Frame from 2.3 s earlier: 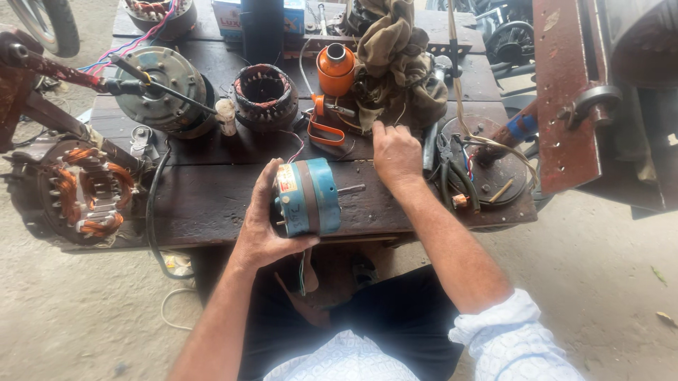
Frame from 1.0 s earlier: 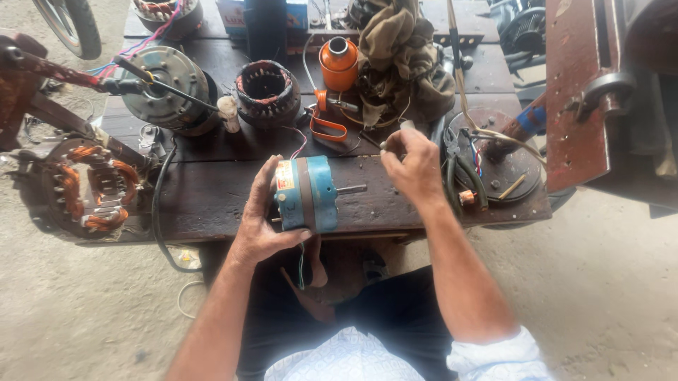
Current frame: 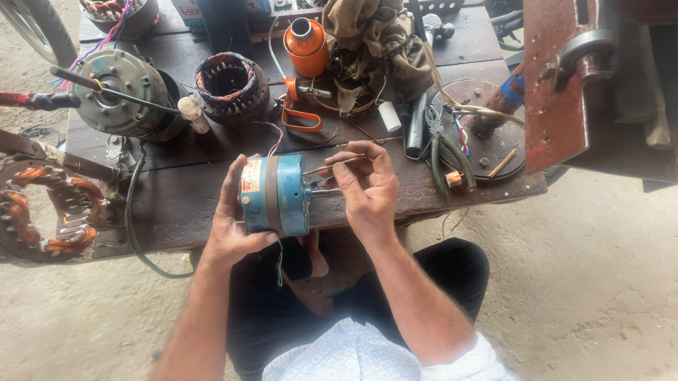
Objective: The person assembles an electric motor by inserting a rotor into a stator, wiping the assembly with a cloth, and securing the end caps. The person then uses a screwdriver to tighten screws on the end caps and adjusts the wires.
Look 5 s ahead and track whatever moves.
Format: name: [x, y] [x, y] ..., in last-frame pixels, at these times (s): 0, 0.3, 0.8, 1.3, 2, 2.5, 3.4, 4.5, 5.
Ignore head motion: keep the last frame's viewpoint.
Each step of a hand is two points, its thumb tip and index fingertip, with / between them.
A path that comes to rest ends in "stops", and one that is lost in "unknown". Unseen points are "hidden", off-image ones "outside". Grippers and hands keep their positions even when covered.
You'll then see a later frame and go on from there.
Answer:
blue electric motor: [274, 195] [275, 197] [275, 197] [280, 195] [269, 193] [284, 210] [299, 167] [274, 179] [274, 191]
long thin bolt: [332, 165] [319, 171] [309, 178] [308, 173] hidden hidden hidden hidden hidden
left hand: [275, 240]/[244, 158] [276, 243]/[243, 160] [278, 242]/[244, 160] [281, 241]/[245, 160] [287, 241]/[228, 160] [250, 236]/[252, 173] [277, 205]/[258, 171] [311, 215]/[245, 179] [308, 227]/[241, 191]
right hand: [340, 166]/[349, 147] [333, 169]/[329, 157] [309, 178]/[317, 179] [312, 179]/[310, 175] [318, 232]/[304, 171] [315, 245]/[312, 165] [327, 148]/[320, 131] [289, 161]/[309, 144] [364, 142]/[370, 137]

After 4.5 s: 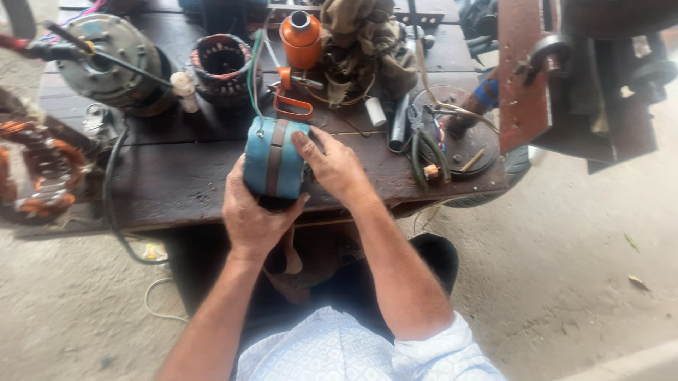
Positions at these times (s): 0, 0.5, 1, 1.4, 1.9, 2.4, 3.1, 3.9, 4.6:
long thin bolt: [351, 125] [350, 124] [383, 138] [384, 145] [386, 154] [320, 162] [312, 161] [308, 158] hidden
left hand: [309, 195]/[249, 154] [305, 206]/[247, 163] [306, 211]/[242, 166] [302, 217]/[243, 162] [301, 218]/[245, 160] [301, 214]/[236, 151] [304, 215]/[248, 153] [306, 215]/[247, 157] [305, 215]/[242, 161]
right hand: [295, 139]/[308, 131] [358, 135]/[363, 132] [383, 138]/[386, 134] [369, 146]/[369, 138] [382, 156]/[384, 153] [332, 175]/[329, 162] [315, 165]/[321, 168] [310, 164]/[310, 159] [312, 157]/[310, 147]

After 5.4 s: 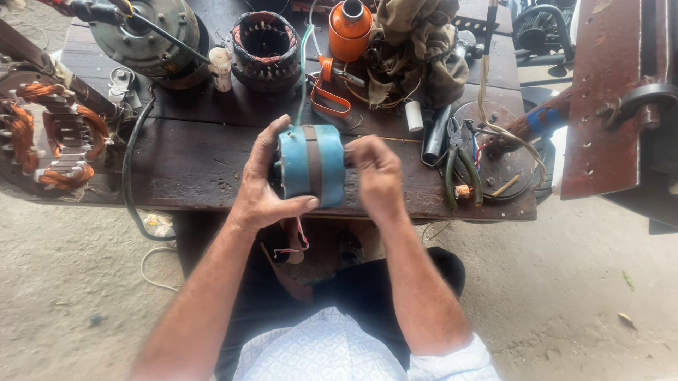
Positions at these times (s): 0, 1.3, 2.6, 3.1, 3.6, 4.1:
crumpled khaki cloth: [415, 53] [415, 53] [415, 53] [413, 43] [440, 29] [458, 31]
left hand: [314, 205]/[285, 119] [326, 212]/[286, 125] [314, 189]/[284, 111] [316, 191]/[286, 117] [315, 190]/[286, 117] [309, 187]/[282, 115]
right hand: [356, 148]/[344, 156] [336, 178]/[346, 155] [446, 134]/[450, 120] [411, 93]/[430, 64] [477, 25]/[489, 24] [511, 26]/[524, 37]

